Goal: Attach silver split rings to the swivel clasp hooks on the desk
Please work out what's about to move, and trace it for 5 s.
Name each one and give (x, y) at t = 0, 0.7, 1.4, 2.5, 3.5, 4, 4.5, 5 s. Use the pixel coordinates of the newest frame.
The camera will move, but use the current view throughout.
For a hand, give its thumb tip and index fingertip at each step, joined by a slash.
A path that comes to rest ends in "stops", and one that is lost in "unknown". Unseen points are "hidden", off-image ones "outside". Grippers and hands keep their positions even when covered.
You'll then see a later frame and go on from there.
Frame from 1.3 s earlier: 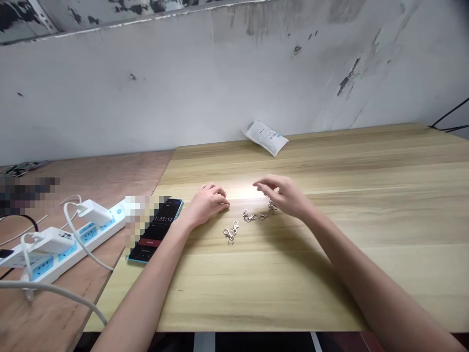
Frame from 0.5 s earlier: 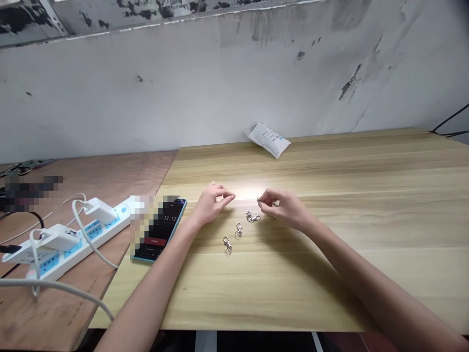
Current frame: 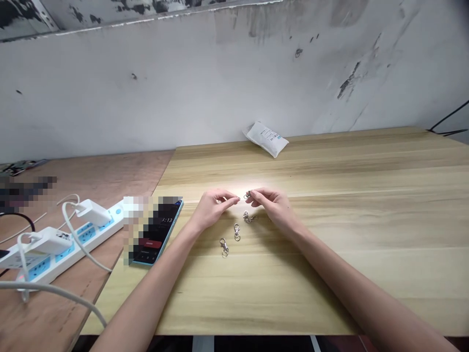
silver split ring: (239, 198) (241, 197) (249, 204) (241, 192) stops
left hand: (240, 200)/(241, 204) (241, 201)/(239, 202) (247, 206)/(249, 211) (240, 193)/(240, 196) stops

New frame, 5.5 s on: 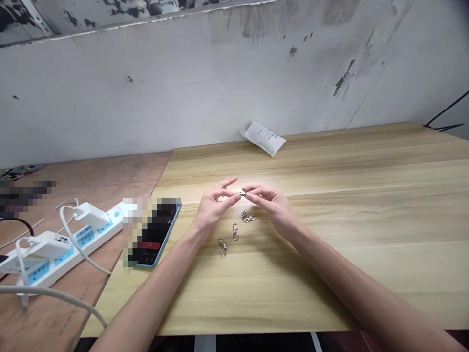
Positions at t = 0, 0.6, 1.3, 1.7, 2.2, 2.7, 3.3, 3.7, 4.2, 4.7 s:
silver swivel clasp hook: (243, 194) (243, 196) (245, 193) (246, 195) (251, 195) (244, 202) (266, 192) stops
silver swivel clasp with ring: (248, 217) (248, 217) (248, 217) (248, 217) (249, 217) (235, 223) (222, 219) stops
left hand: (241, 196)/(240, 200) (236, 197)/(238, 199) (236, 194)/(236, 196) (238, 197)/(237, 199) (246, 217)/(245, 218) (234, 217)/(231, 219) (220, 204)/(220, 202) (228, 202)/(226, 208) (229, 204)/(231, 199) (222, 196)/(225, 196)
right hand: (249, 195)/(247, 198) (248, 193)/(248, 198) (248, 193)/(249, 198) (249, 194)/(249, 199) (256, 193)/(257, 199) (248, 201)/(248, 206) (269, 191)/(266, 193) (277, 196)/(275, 201) (274, 199)/(275, 204) (272, 202)/(270, 202)

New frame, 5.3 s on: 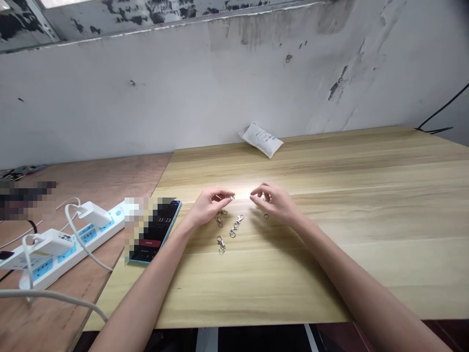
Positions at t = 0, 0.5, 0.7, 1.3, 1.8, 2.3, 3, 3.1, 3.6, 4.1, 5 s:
silver swivel clasp hook: (252, 198) (239, 205) (238, 208) hidden hidden hidden hidden hidden hidden hidden hidden
silver swivel clasp hook: hidden hidden hidden hidden hidden hidden (268, 202) (268, 199) (276, 207) (251, 194) (243, 198)
right hand: (252, 197)/(251, 199) (240, 205)/(234, 204) (239, 208)/(234, 208) (239, 214)/(231, 213) (271, 192)/(267, 192) (269, 200)/(269, 205) (271, 202)/(271, 208) (271, 200)/(271, 204) (280, 208)/(284, 212) (254, 194)/(251, 196) (247, 199)/(242, 199)

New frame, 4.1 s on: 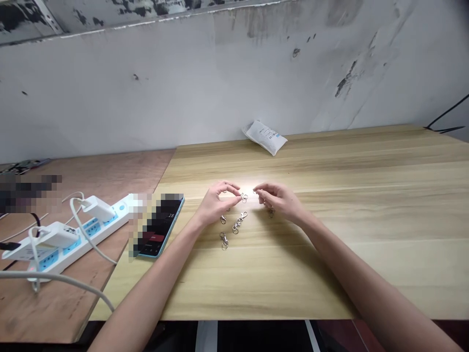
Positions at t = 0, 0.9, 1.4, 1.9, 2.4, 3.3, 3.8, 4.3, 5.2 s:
silver swivel clasp hook: (255, 191) (246, 195) (247, 195) (247, 194) (246, 197) (247, 193) (247, 193) (247, 196) (262, 197)
right hand: (258, 191)/(255, 193) (251, 195)/(246, 196) (251, 195)/(246, 195) (251, 194)/(247, 195) (248, 199)/(243, 199) (252, 193)/(246, 193) (252, 194)/(248, 194) (251, 197)/(249, 198) (265, 195)/(264, 197)

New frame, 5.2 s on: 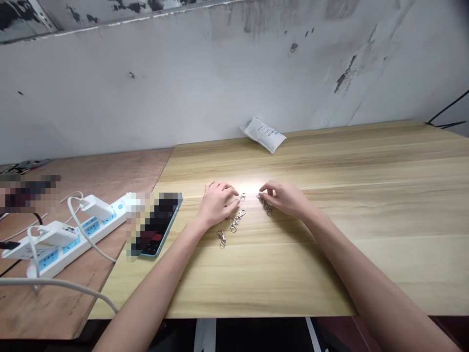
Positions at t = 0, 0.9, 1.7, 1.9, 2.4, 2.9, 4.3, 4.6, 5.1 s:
left hand: (239, 201)/(238, 199) (240, 197)/(240, 201) (241, 200)/(242, 201) (243, 198)/(240, 200) stops
right hand: (262, 194)/(262, 195) (247, 199)/(245, 203) (249, 196)/(247, 200) (249, 196)/(248, 201) (246, 197)/(246, 201) (248, 196)/(248, 199) (247, 194)/(251, 202) (250, 195)/(251, 203) (245, 194)/(249, 201)

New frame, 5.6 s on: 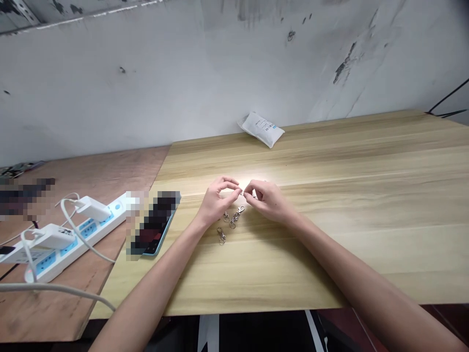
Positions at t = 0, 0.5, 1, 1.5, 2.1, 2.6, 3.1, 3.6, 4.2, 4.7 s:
silver split ring: (241, 190) (241, 194) (242, 191) (240, 192) (238, 198) (233, 196) (234, 197) (235, 192) (238, 194) (241, 194)
silver split ring: (244, 193) (244, 191) (244, 190) (245, 191) (245, 188) (248, 180) (248, 180) (248, 180) hidden hidden
silver swivel clasp hook: hidden hidden hidden hidden hidden (251, 198) (251, 198) (252, 196) (243, 190) (244, 193)
left hand: (241, 191)/(242, 194) (242, 194)/(238, 200) (243, 193)/(242, 196) (239, 193)/(239, 196) (237, 200)/(237, 204) (230, 196)/(231, 199) (235, 198)/(234, 200) (234, 194)/(237, 192) (239, 195)/(237, 196) (242, 196)/(240, 195)
right hand: (247, 195)/(249, 200) (248, 192)/(249, 197) (248, 192)/(249, 197) (249, 193)/(248, 198) (248, 188)/(247, 192) (253, 196)/(255, 199) (253, 193)/(258, 199) (257, 195)/(257, 201) (250, 190)/(244, 186) (246, 194)/(241, 188)

